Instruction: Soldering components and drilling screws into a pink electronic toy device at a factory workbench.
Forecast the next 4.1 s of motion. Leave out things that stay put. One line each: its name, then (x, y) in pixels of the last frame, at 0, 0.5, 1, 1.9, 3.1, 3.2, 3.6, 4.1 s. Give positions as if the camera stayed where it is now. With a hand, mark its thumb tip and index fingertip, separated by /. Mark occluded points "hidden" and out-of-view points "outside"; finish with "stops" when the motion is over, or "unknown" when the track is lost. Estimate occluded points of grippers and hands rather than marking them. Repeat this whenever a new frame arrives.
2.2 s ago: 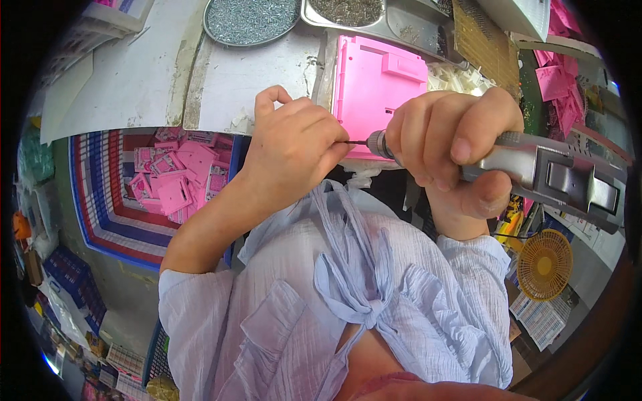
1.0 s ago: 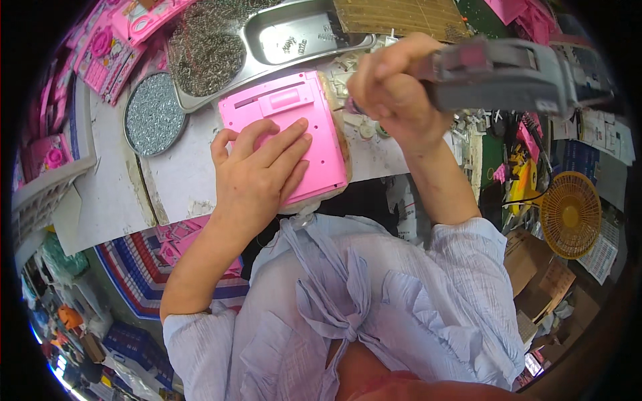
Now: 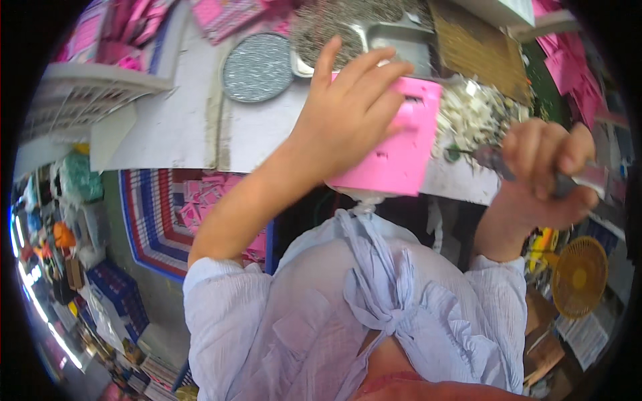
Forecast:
grey electric screwdriver: (554, 176) (555, 131) (553, 91) hidden hidden hidden hidden hidden
open pink toy panel with brown circuit board: hidden outside outside (397, 138) (383, 135) (381, 135) stops
left hand: (387, 123)/(386, 92) (211, 224)/(209, 234) outside (352, 228)/(354, 206) (375, 124)/(376, 114) (377, 129)/(381, 118) (372, 137)/(376, 129) (363, 129)/(371, 121)
right hand: (590, 218)/(566, 169) (555, 126)/(525, 100) (536, 104)/(553, 63) (412, 123)/(411, 99) (403, 124)/(408, 117) (398, 128)/(402, 119) (395, 125)/(400, 124) (398, 133)/(399, 126)

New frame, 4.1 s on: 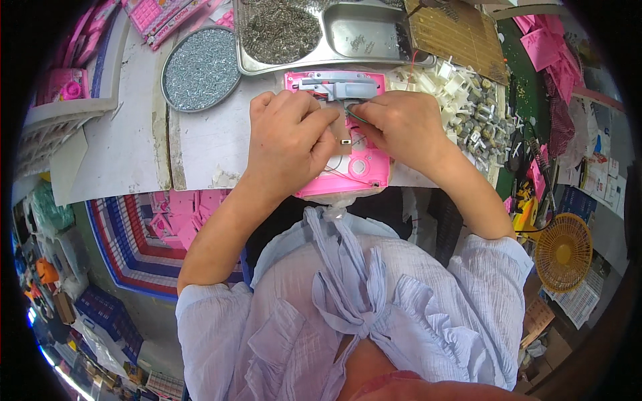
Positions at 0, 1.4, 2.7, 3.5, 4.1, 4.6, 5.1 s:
open pink toy panel with brown circuit board: (339, 135) (352, 142) (338, 135) stops
small round black speaker: hidden hidden hidden hidden (358, 1) (362, 170) (365, 171)
left hand: (322, 127)/(331, 118) (327, 133)/(351, 120) (292, 227)/(290, 215) (305, 209)/(303, 199) (301, 207)/(299, 196) stops
right hand: (363, 125)/(363, 117) (403, 151)/(403, 148) (310, 202)/(310, 186) unknown

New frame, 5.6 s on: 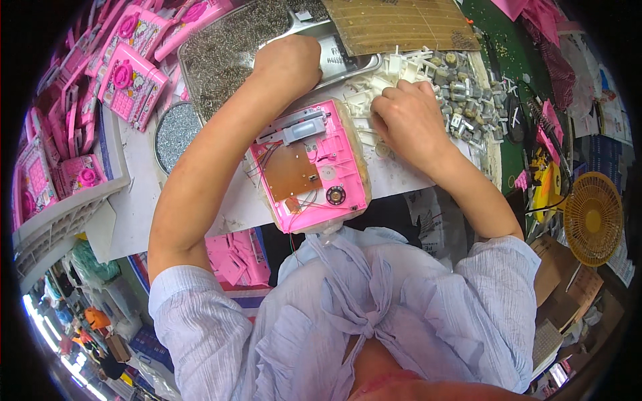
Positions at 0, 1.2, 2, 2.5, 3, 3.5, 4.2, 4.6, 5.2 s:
white plastic latch: hidden (358, 190) (350, 214) (390, 188) (380, 169) (361, 170) (331, 173) stops
left hand: (316, 70)/(302, 62) (316, 198)/(333, 192) (331, 218)/(337, 215) (340, 163)/(338, 155) (341, 160)/(336, 156) (307, 161)/(302, 155) (309, 176)/(305, 166) (327, 197)/(327, 180) (374, 176)/(369, 145)
right hand: (379, 114)/(385, 115) (376, 215)/(373, 194) (378, 217)/(365, 213) (411, 196)/(402, 186) (404, 172)/(389, 157) (383, 175)/(373, 160) (350, 176)/(344, 165) (438, 130)/(436, 118) (401, 162)/(402, 138)

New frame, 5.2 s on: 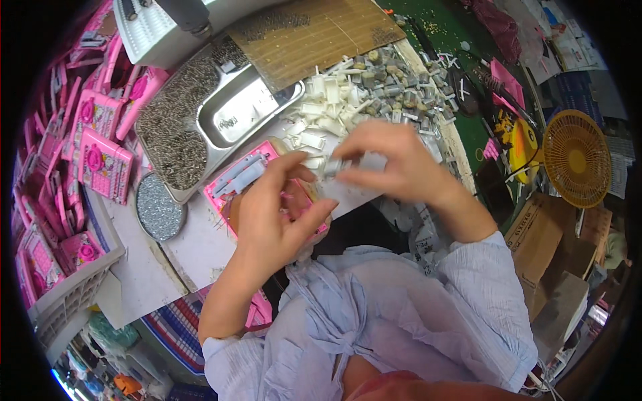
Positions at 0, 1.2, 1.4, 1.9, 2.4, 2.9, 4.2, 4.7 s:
small metal solenoid with white plunger: (334, 166) (420, 151) (425, 146) (355, 152) (351, 154) (303, 207) (301, 220) (317, 166)
left hand: (323, 199)/(309, 172) (359, 33)/(356, 25) (365, 29)/(360, 28) (354, 7)/(354, 3) (294, 213)/(293, 200) (300, 228)/(288, 211) (291, 227)/(283, 226) (283, 200)/(274, 190)
right hand: (343, 178)/(339, 156) (440, 168)/(435, 160) (430, 165)/(434, 157) (363, 160)/(348, 142) (357, 172)/(341, 144) (311, 224)/(287, 196) (314, 225)/(295, 215) (325, 175)/(314, 158)

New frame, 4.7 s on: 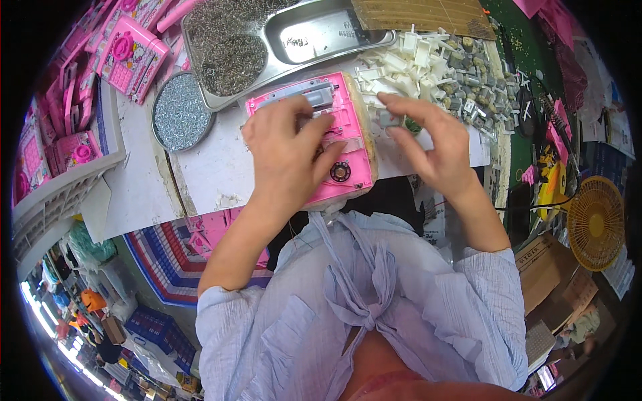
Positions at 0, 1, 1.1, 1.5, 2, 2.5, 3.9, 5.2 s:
small metal solenoid with white plunger: (389, 117) (347, 117) (347, 116) (350, 116) hidden hidden hidden (343, 118)
black soldering iron: (557, 128) hidden hidden hidden hidden hidden hidden (441, 151)
left hand: (332, 141)/(328, 126) (288, 156)/(285, 150) (288, 158)/(285, 151) (274, 155)/(262, 147) (272, 150)/(263, 152) (288, 147)/(284, 130) (320, 114)/(319, 110) (323, 120)/(317, 113)
right hand: (392, 130)/(391, 108) (357, 127)/(348, 109) (357, 126)/(348, 109) (362, 125)/(354, 107) (280, 131)/(272, 124) (325, 134)/(310, 124) (346, 115)/(350, 107) (428, 154)/(440, 135)

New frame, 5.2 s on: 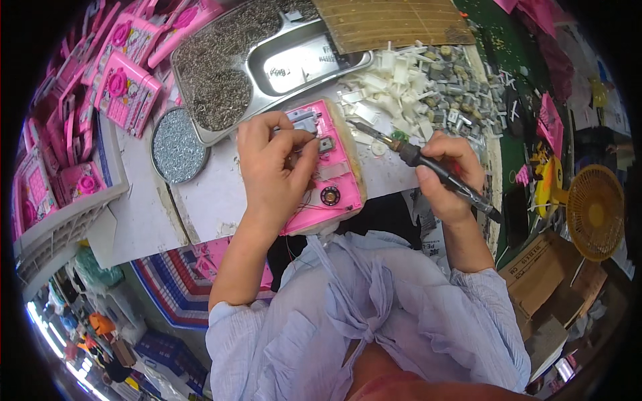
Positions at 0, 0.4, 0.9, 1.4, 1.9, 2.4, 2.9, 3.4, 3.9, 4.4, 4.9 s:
black soldering iron: (426, 165) (412, 168) (409, 169) (406, 167) (411, 169) (408, 174) (409, 175) (412, 172) (414, 174) stops
left hand: (313, 146)/(306, 140) (322, 148)/(318, 139) (322, 148)/(320, 138) (322, 149)/(319, 139) (322, 149)/(319, 139) (322, 148)/(320, 140) (322, 148)/(320, 138) (322, 147)/(318, 142) (319, 149)/(318, 139) (322, 149)/(322, 140) (324, 156)/(324, 148)
right hand: (414, 170)/(424, 150) (396, 174)/(404, 155) (398, 174)/(403, 154) (391, 172)/(398, 153) (396, 173)/(405, 155) (395, 174)/(400, 161) (400, 175)/(400, 165) (405, 175)/(407, 162) (406, 177)/(407, 163) stops

